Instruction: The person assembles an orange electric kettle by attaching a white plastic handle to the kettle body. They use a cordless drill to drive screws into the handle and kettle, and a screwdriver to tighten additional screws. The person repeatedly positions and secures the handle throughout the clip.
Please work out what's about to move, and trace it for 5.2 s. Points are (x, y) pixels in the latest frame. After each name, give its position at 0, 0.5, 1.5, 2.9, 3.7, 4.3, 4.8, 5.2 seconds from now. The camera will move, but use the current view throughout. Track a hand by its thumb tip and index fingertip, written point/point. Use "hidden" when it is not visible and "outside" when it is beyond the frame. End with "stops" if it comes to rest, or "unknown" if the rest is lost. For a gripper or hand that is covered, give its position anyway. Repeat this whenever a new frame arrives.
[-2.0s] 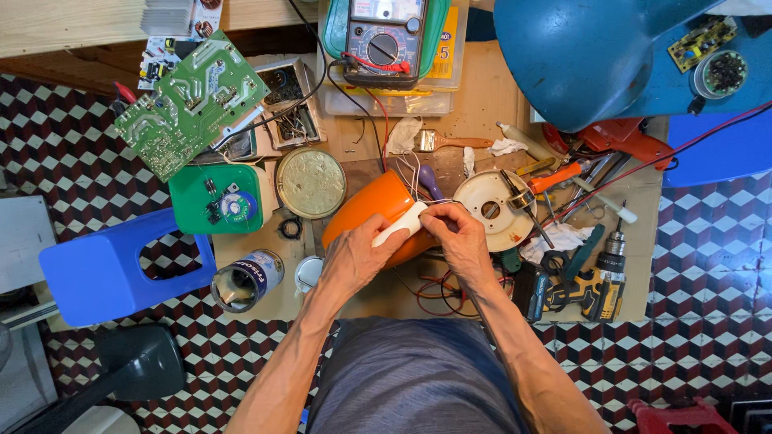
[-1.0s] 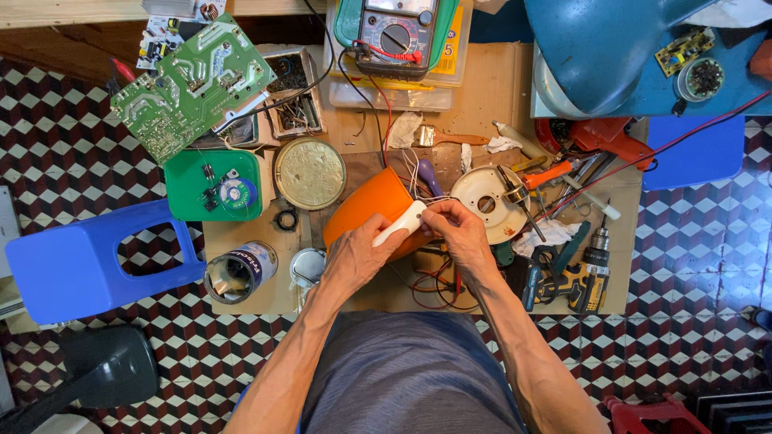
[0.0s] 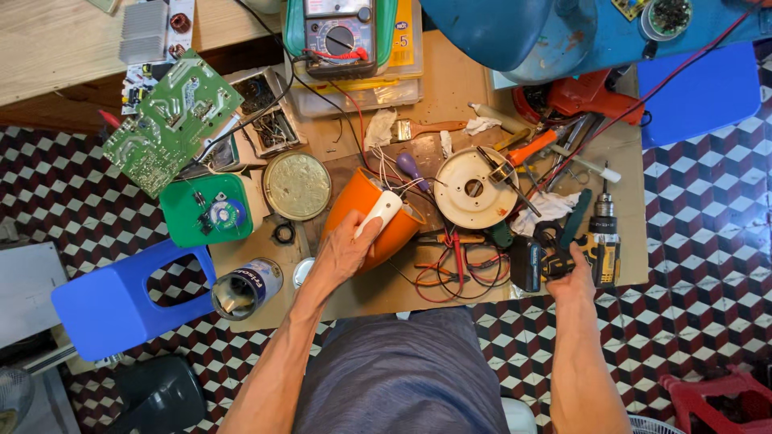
orange electric kettle with white handle: (372, 219) (370, 218) (348, 223) (344, 222) (343, 222) (344, 220) (351, 217) (359, 217)
yellow and black cordless drill: (581, 257) (645, 367) (463, 310) (440, 273) (426, 267) (441, 265) (413, 274) (590, 345)
right hand: (573, 239)/(565, 239) (606, 344)/(618, 325) (436, 324)/(449, 310) (443, 301)/(409, 275) (403, 288)/(416, 254) (446, 296)/(439, 256) (402, 291)/(409, 253) (554, 334)/(577, 318)

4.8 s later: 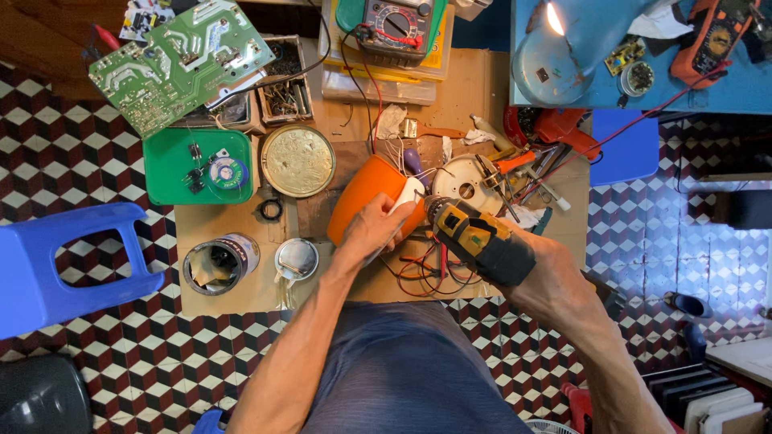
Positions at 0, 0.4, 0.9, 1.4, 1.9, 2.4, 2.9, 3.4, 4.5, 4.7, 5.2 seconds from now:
orange electric kettle with white handle: (375, 201) (383, 203) (374, 189) (374, 182) (380, 193) (380, 201) (380, 201) (379, 206) (375, 210) (373, 207) (365, 215)
yellow and black cordless drill: (486, 246) (602, 316) (573, 262) (548, 249) stops
left hand: (411, 203)/(399, 212) (407, 210)/(399, 212) (409, 240)/(409, 235) (409, 247)/(404, 237) (452, 230)/(443, 216) (348, 292)/(337, 283) (309, 193)/(308, 185) (313, 180)/(328, 188) (338, 248)/(343, 167) (339, 235)/(344, 172) (312, 192)/(345, 195)
right hand: (475, 261)/(478, 228) (577, 308)/(592, 296) (590, 248)/(581, 240) (540, 236)/(526, 251) (501, 247)/(494, 239) (438, 267)/(450, 220) (426, 230)/(416, 237) (405, 254)/(414, 233) (434, 215)/(444, 187) (436, 216)/(450, 187) (418, 216)/(413, 207)

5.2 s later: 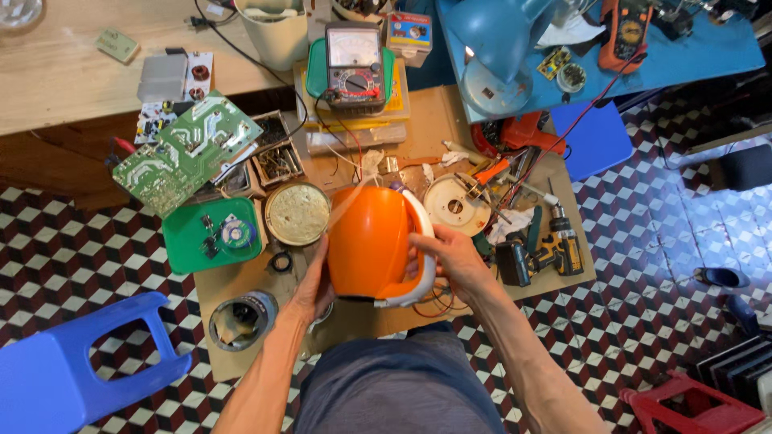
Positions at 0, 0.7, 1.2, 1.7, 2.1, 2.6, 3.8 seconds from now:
orange electric kettle with white handle: (372, 242) (374, 223) (391, 208) (404, 207) (400, 201) (396, 199) (366, 229)
yellow and black cordless drill: (549, 253) (549, 253) (549, 253) (549, 253) (550, 245) (561, 246) (535, 218)
left hand: (324, 238)/(354, 237) (348, 290)/(357, 287) (421, 234)/(412, 227) (416, 232)/(415, 228) (403, 219)/(409, 222) (426, 213)/(416, 214) (433, 236)/(407, 236)
right hand: (417, 236)/(413, 231) (433, 222)/(414, 221) (433, 223)/(411, 231) (543, 255)/(535, 261) (548, 242)/(535, 258) (543, 236)/(541, 237) (521, 238)/(515, 217)

